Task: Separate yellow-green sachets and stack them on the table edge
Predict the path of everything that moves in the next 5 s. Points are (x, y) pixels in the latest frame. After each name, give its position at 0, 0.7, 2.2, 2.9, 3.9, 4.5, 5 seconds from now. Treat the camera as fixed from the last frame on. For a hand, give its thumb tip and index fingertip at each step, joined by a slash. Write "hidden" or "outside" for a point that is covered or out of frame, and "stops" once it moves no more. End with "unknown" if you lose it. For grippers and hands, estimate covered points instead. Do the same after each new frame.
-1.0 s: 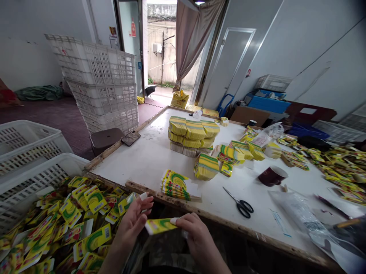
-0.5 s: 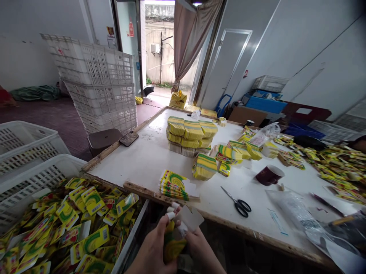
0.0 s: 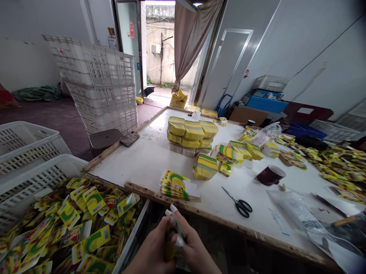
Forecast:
yellow-green cardboard packet: (172, 237) (162, 235) hidden hidden hidden hidden hidden
yellow-green cardboard packet: (178, 182) (178, 182) (142, 217) (163, 226) (170, 230) (166, 227) (166, 221)
left hand: (170, 257)/(177, 223) (165, 247)/(168, 221) (130, 212)/(147, 206) (151, 228)/(150, 196) (164, 238)/(165, 212) (171, 235)/(169, 214) (166, 230)/(163, 208)
right hand: (172, 232)/(168, 209) (171, 243)/(165, 239) (147, 253)/(154, 213) (171, 224)/(163, 226) (171, 229)/(164, 207) (171, 235)/(170, 206) (170, 233)/(168, 205)

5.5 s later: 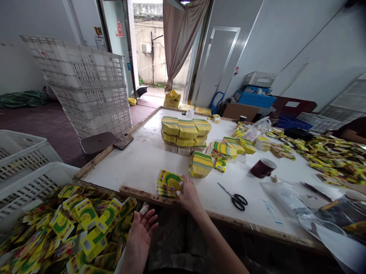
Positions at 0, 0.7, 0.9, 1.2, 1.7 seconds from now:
yellow-green cardboard packet: (172, 181) (156, 214) (156, 213) (162, 232) (167, 230)
left hand: (138, 212)/(146, 208) (149, 216)/(154, 211) (149, 214)/(152, 209) (164, 252)/(163, 212) (167, 246)/(163, 219)
right hand: (181, 192)/(179, 178) (158, 231)/(159, 218) (165, 225)/(161, 225) (164, 243)/(158, 245) (166, 221)/(159, 221)

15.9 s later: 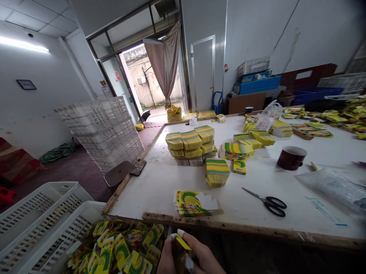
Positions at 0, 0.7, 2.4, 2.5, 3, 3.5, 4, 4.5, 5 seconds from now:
yellow-green cardboard packet: (193, 200) (193, 200) (163, 238) (154, 246) (170, 235) (178, 244) (181, 246) (183, 246) (180, 248)
right hand: (184, 261)/(174, 235) (195, 272)/(181, 253) (179, 250)/(175, 220) outside/(165, 238) (187, 238)/(181, 240) (183, 243)/(180, 216) (181, 245)/(171, 232) (186, 246)/(175, 226) (188, 261)/(179, 231)

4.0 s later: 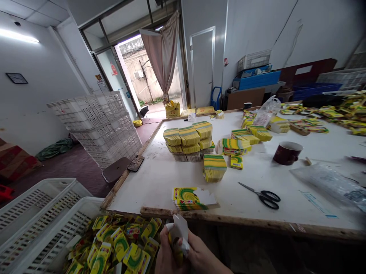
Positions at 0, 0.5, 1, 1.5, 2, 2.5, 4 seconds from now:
yellow-green cardboard packet: (178, 240) (180, 240) (177, 242) (123, 247) stops
yellow-green cardboard packet: (190, 196) (190, 196) (190, 196) (187, 196) (171, 214) (161, 234) (169, 234)
left hand: (187, 247)/(171, 227) (185, 249)/(170, 227) (182, 248)/(171, 226) (155, 238)/(154, 230) (157, 234)/(160, 226) (158, 235)/(161, 229) (161, 233)/(158, 231)
right hand: (178, 239)/(169, 226) (183, 239)/(172, 220) (185, 253)/(177, 225) (203, 203)/(194, 191) (186, 229)/(183, 204) (172, 258)/(172, 238) (175, 255)/(184, 246)

